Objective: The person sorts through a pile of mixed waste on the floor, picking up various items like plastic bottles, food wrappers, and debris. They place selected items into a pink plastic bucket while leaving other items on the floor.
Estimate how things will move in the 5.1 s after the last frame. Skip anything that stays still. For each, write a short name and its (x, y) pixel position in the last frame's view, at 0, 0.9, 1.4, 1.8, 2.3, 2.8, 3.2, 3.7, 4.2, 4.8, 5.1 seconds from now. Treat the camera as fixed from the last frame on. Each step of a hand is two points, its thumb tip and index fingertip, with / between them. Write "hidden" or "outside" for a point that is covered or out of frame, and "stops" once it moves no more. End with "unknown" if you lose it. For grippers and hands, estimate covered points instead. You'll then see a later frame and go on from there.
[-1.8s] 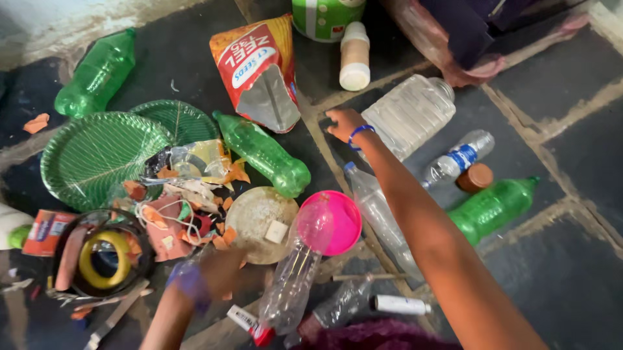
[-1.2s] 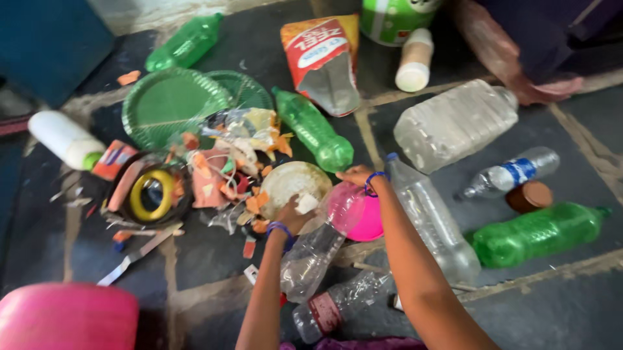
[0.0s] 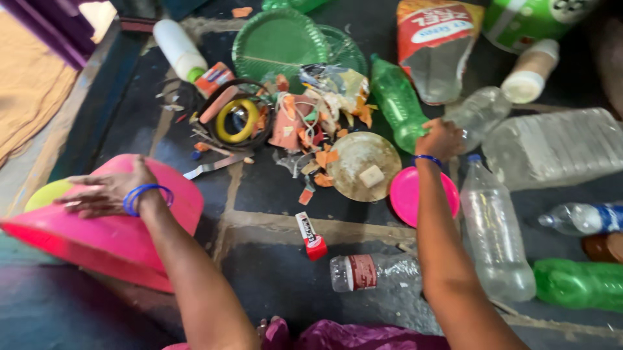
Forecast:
pink plastic bucket: (112, 226) (118, 229) (106, 218) (155, 185) (191, 166) stops
clear bottle with red label: (376, 272) (364, 255) (383, 137) (426, 89) (429, 83) (369, 90) (378, 85) (373, 108) (451, 148) (431, 198) (431, 198)
small red and white package: (311, 236) (311, 236) (311, 236) (311, 236) (311, 236) (311, 236) (311, 236) (311, 236) (311, 236) (336, 215) (326, 138)
left hand: (136, 154)/(59, 181) (93, 167)/(17, 194) (120, 152)/(75, 130) (234, 141)/(216, 113) (292, 127)/(259, 103) (366, 77)/(325, 52) (390, 85)/(337, 47) (382, 77)/(365, 67) (362, 158)/(351, 131) (332, 214)/(327, 201) (320, 136)/(312, 114)
right hand: (427, 136)/(427, 127) (333, 238)/(334, 230) (385, 119)/(400, 86) (475, 67)/(497, 58) (505, 76)/(470, 82) (429, 111)/(405, 116) (422, 170)/(453, 156) (414, 152)/(444, 134) (437, 165)/(463, 137) (375, 172)/(386, 157) (324, 152)/(337, 119)

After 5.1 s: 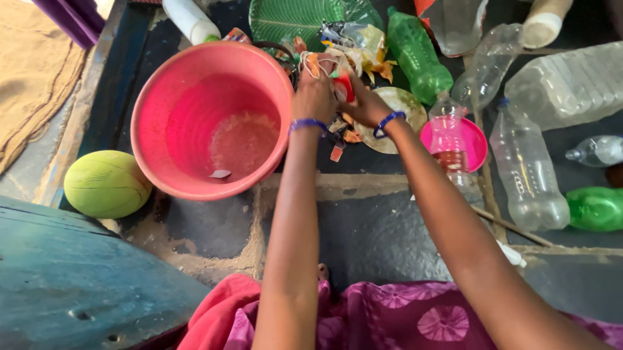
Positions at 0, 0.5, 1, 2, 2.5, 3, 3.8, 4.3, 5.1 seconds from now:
small red and white package: (341, 87) (318, 52) (313, 28) (228, 154) stops
left hand: (333, 90)/(325, 69) (306, 20)/(314, 29) outside (334, 160)/(324, 149) (328, 156)/(321, 135) (326, 139)/(319, 137) (333, 151)/(335, 146) (326, 88)/(330, 88) (222, 41)/(218, 38)
right hand: (338, 107)/(348, 74) (323, 17)/(324, 19) (324, 23)/(302, 11) (321, 83)/(329, 76) (353, 110)/(355, 111) (388, 80)/(387, 77) (345, 146)/(347, 136) (371, 81)/(366, 75) (288, 56)/(284, 49)

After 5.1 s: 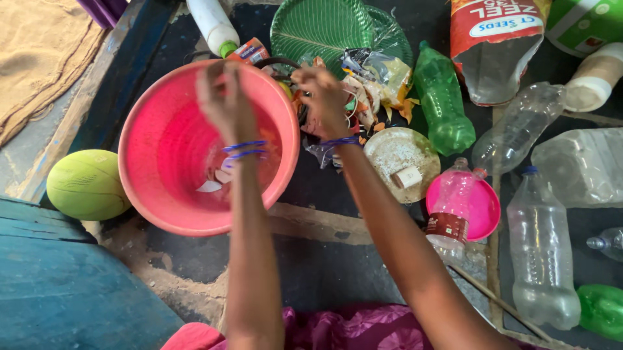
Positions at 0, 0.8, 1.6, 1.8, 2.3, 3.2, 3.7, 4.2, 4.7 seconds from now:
white string with orange scraps: (335, 95) (335, 95) (335, 95) (335, 95) (360, 83) (377, 18) (297, 23) (247, 189) (247, 189)
left hand: (230, 64)/(226, 60) (332, 168)/(328, 147) (313, 142)/(318, 155) (316, 143)/(321, 152) (329, 114)/(318, 112) (392, 17)/(401, 25) outside (172, 77)/(160, 79) (339, 113)/(328, 106)
right hand: (304, 84)/(301, 75) (374, 149)/(374, 146) (346, 119)/(359, 116) (336, 131)/(346, 121) (376, 75)/(377, 75) (359, 117)/(357, 90) (319, 15)/(311, 30) (210, 132)/(196, 80) (348, 127)/(353, 124)

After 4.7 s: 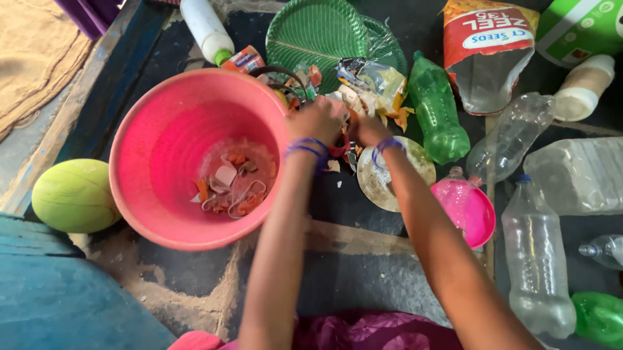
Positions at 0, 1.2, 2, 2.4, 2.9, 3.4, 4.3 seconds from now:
left hand: (339, 119)/(327, 112) (321, 171)/(320, 166) (342, 166)/(335, 158) (338, 163)/(331, 164) (341, 182)/(334, 175) (338, 183)/(334, 179) (217, 105)/(208, 90)
right hand: (345, 133)/(350, 130) (384, 127)/(379, 139) (361, 149)/(358, 148) (352, 157)/(354, 156) (353, 144)/(357, 140) (340, 157)/(344, 157) (256, 114)/(258, 115)

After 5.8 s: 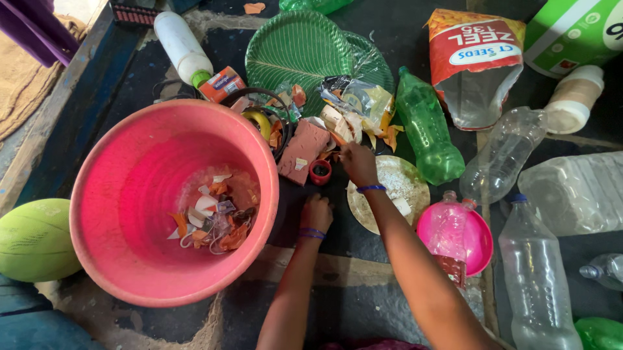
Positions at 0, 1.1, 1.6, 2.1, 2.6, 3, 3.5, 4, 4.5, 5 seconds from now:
crumpled beige paper: (342, 124) (342, 124) (342, 124) (342, 124) (342, 124) (342, 124) (334, 143) (367, 127) (344, 144) (326, 139)
orange paper scrap: (337, 139) (339, 148) (333, 143) (351, 145) (283, 193) (209, 246) stops
left hand: (329, 206)/(326, 205) (303, 167)/(301, 164) (297, 171)/(296, 166) (320, 147)/(318, 149) (296, 118)/(307, 120) (165, 131)/(161, 138) (343, 183)/(340, 178) (342, 186)/(330, 173) (339, 183)/(336, 184) (304, 151)/(299, 147)
right hand: (340, 156)/(345, 152) (338, 153)/(343, 133) (336, 147)/(342, 153) (365, 133)/(373, 135) (321, 116)/(324, 105) (220, 166)/(212, 162) (336, 170)/(345, 149) (372, 112)/(387, 106) (351, 134)/(359, 130) (323, 181)/(322, 171)

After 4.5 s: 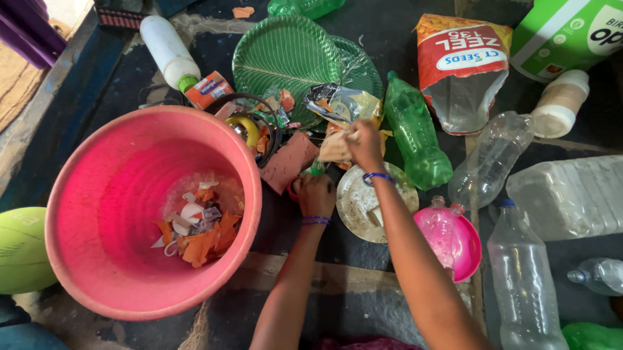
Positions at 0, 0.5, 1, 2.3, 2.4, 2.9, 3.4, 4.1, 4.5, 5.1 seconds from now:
yellow and black plastic wrapper: (346, 105) (346, 105) (346, 105) (346, 105) (345, 115) (325, 98) (332, 155) (368, 108) (284, 89) (198, 165)
thin tape ring: hidden hidden hidden (335, 153) (335, 153) (342, 130) (345, 139) (250, 206) (157, 272) (157, 272)
crumpled beige paper: (337, 146) (319, 139) (286, 128) (198, 252) stops
left hand: (332, 184)/(329, 185) (297, 152)/(291, 149) (231, 117)/(234, 121) (265, 137)/(259, 134) (274, 138)/(269, 136) (351, 146)/(317, 104) (336, 133)/(328, 122) (184, 174)/(134, 161) (296, 110)/(255, 74) (144, 119)/(163, 104)
right hand: (344, 136)/(352, 132) (316, 183)/(316, 173) (297, 86)/(289, 96) (347, 156)/(349, 145) (350, 153)/(352, 146) (369, 106)/(367, 95) (370, 95)/(366, 92) (445, 56)/(441, 51) (290, 127)/(290, 104) (227, 162)/(217, 141)

